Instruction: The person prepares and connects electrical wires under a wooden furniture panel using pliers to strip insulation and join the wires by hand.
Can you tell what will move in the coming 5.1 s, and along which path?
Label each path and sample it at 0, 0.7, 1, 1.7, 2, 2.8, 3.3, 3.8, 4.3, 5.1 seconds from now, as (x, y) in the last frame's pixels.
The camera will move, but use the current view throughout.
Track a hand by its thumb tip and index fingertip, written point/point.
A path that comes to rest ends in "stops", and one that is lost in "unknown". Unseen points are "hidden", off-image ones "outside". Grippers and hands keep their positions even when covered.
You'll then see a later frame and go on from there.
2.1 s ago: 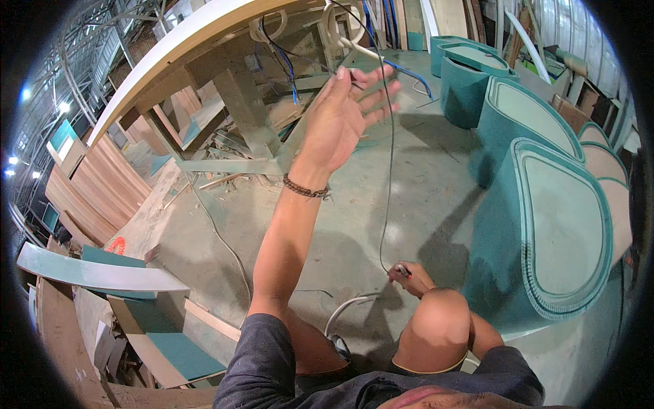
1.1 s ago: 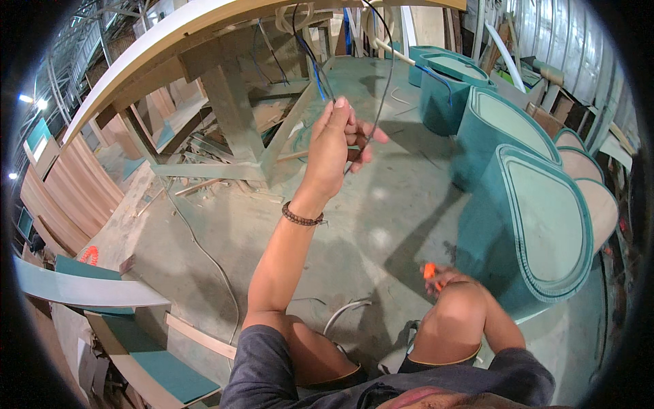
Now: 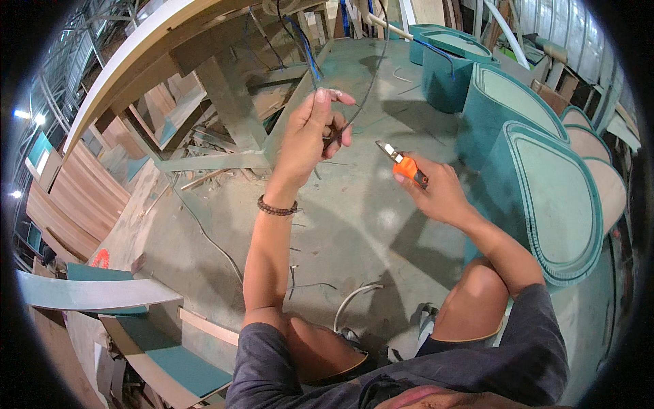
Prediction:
orange-handled pliers: (404, 165) (416, 102) (422, 67) (409, 118) (388, 150) (373, 153) (376, 151) (396, 140) (402, 136) (388, 145)
long black wire: (372, 82) (390, 60) (395, 45) (378, 89) (383, 95) (386, 91) (395, 76) (389, 102) (386, 102) (389, 87)
black wire: (301, 53) (285, 41) (260, 55) (301, 84) (305, 90) (301, 99) (308, 61) stops
left hand: (321, 90)/(346, 105) (312, 91)/(337, 106) (271, 116)/(295, 113) (314, 116)/(337, 125) (313, 115)/(332, 134) (310, 116)/(326, 133) (328, 118)/(344, 137) (315, 195)/(315, 204) (273, 231)/(272, 238) (379, 129)/(377, 123)
right hand: (400, 178)/(402, 164) (376, 101)/(383, 102) (389, 58)/(394, 58) (394, 133)/(400, 125) (383, 167)/(382, 144) (374, 161)/(370, 140) (369, 158)/(378, 143) (383, 144)/(396, 146) (392, 141)/(404, 141) (384, 156)/(394, 147)

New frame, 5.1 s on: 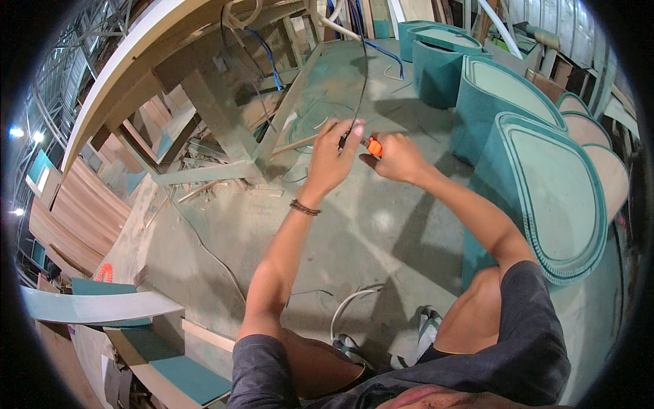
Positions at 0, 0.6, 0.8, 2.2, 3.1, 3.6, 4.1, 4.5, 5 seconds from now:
orange-handled pliers: (373, 147) (374, 157) (390, 214) (378, 249) stops
long black wire: (364, 87) (366, 86) (378, 83) (402, 47) (391, 51) (378, 53) (372, 52) (366, 54) (375, 50)
white cable with blue and black leads: (363, 40) (363, 40) (363, 40) (379, 33) (373, 44) (366, 46) (363, 45) (361, 48) (364, 42)
left hand: (356, 132)/(355, 126) (359, 129)/(354, 127) (364, 129)/(360, 130) (395, 52)/(398, 56) (367, 57)/(372, 69) (374, 51)/(380, 64) (382, 59)/(383, 66) (378, 61)/(376, 65) (384, 68)/(379, 72)
right hand: (366, 160)/(376, 149) (370, 176)/(376, 169) (389, 221)/(395, 216) (421, 69)/(414, 68) (406, 72)/(400, 75) (393, 90)/(385, 83) (392, 93)/(395, 86) (402, 73)/(393, 84) (417, 52)/(410, 63)

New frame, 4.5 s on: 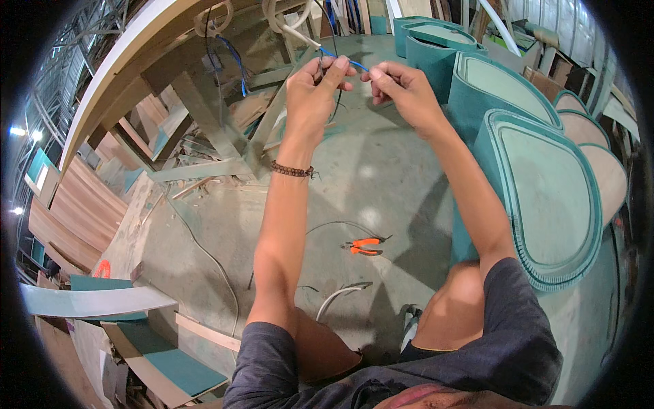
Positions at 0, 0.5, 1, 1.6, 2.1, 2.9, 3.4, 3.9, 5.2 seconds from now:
long black wire: (336, 53) (344, 49) (349, 45) (347, 42) (343, 45) (349, 66) (331, 59) (327, 57) (326, 50)
white cable with blue and black leads: (321, 49) (329, 44) (332, 43) (326, 46) (340, 39) (336, 41) (327, 48) (325, 47) (321, 46)
right hand: (374, 71)/(368, 81) (389, 48)/(384, 60) (388, 58)/(387, 66) (363, 79)/(361, 89) (362, 85)/(352, 96) (357, 115)/(344, 144) (334, 112)/(341, 130) (361, 114)/(364, 107) (351, 102)/(361, 94)

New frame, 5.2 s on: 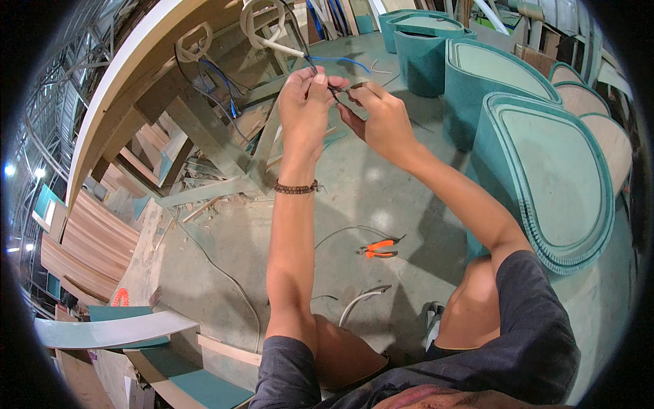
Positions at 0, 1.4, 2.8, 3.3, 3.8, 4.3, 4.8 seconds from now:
long black wire: (310, 59) (308, 69) (312, 59) (323, 45) stops
black wire: (209, 97) (209, 97) (209, 97) (189, 91) (209, 79) (215, 69) (214, 75)
white cable with blue and black leads: (305, 55) (301, 59) (307, 55) (319, 46) stops
cable with blue lead: (225, 84) (225, 84) (225, 84) (225, 84) (221, 90) (191, 106) (184, 105)
left hand: (324, 72)/(325, 71) (316, 70)/(325, 68) (314, 66)/(329, 69) (225, 84)/(236, 74) (227, 85)/(234, 85) (193, 100)/(199, 110) (210, 82)/(215, 76)
right hand: (344, 109)/(353, 98) (349, 132)/(355, 114) (357, 110)/(355, 112) (224, 101)/(231, 92) (231, 84)/(242, 78) (237, 88)/(244, 84) (236, 88)/(241, 89)

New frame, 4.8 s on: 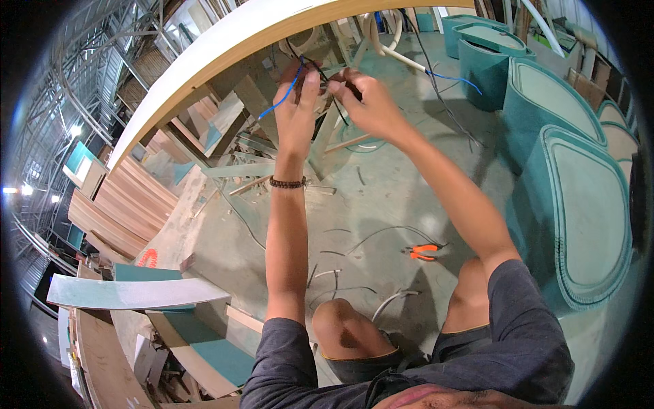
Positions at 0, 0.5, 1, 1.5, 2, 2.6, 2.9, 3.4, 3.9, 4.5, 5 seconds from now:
black wire: (319, 72) (325, 71) (320, 79) (313, 74) (319, 74) (324, 78) (327, 78) (329, 90) (327, 88) (326, 97) (330, 99)
left hand: (310, 76)/(312, 71) (312, 58)/(316, 59) (312, 61)/(318, 67) (323, 89)/(320, 77) (333, 87)/(323, 85) (333, 89)/(331, 89) (337, 90)/(329, 92) (337, 100)/(341, 99) (341, 99)/(341, 95) (341, 108)/(346, 104) (340, 109)/(351, 112)
right hand: (334, 87)/(335, 87) (339, 101)/(336, 89) (305, 137)/(294, 131) (363, 133)/(353, 122) (336, 119)/(340, 93) (336, 108)/(333, 109) (347, 118)/(348, 103) (343, 114)/(336, 117) (348, 123)/(353, 113) (350, 117)/(343, 120) (356, 117)/(356, 126)

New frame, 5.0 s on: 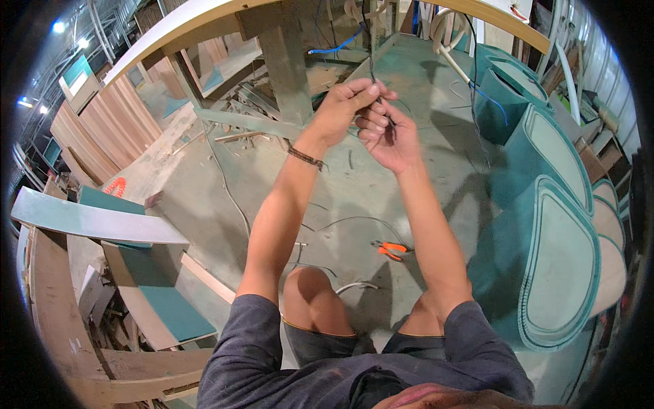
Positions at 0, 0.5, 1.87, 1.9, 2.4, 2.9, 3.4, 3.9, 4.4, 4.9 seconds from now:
orange-handled pliers: (389, 248) (389, 248) (384, 248) (386, 247) (369, 238) (345, 213) stops
thin blue and black wire pair: hidden hidden (332, 32) (332, 32) (332, 32) (327, 43) (337, 37) (346, 33) (332, 35) (341, 34)
left hand: (374, 87)/(382, 94) (374, 97)/(387, 95) (288, 244)/(291, 243) (288, 247)/(290, 246) (285, 226)/(289, 226) (283, 145)/(291, 149) (315, 53)/(316, 56) (336, 29)/(332, 30) (334, 30)/(333, 35) (337, 30)/(336, 39)
right hand: (386, 100)/(384, 108) (389, 177)/(384, 185) (393, 258)/(392, 242) (394, 258)/(394, 242) (381, 249)/(383, 242) (319, 47)/(329, 39) (338, 37)/(339, 42) (351, 46)/(347, 43) (340, 44)/(336, 45) (343, 43)/(341, 47)

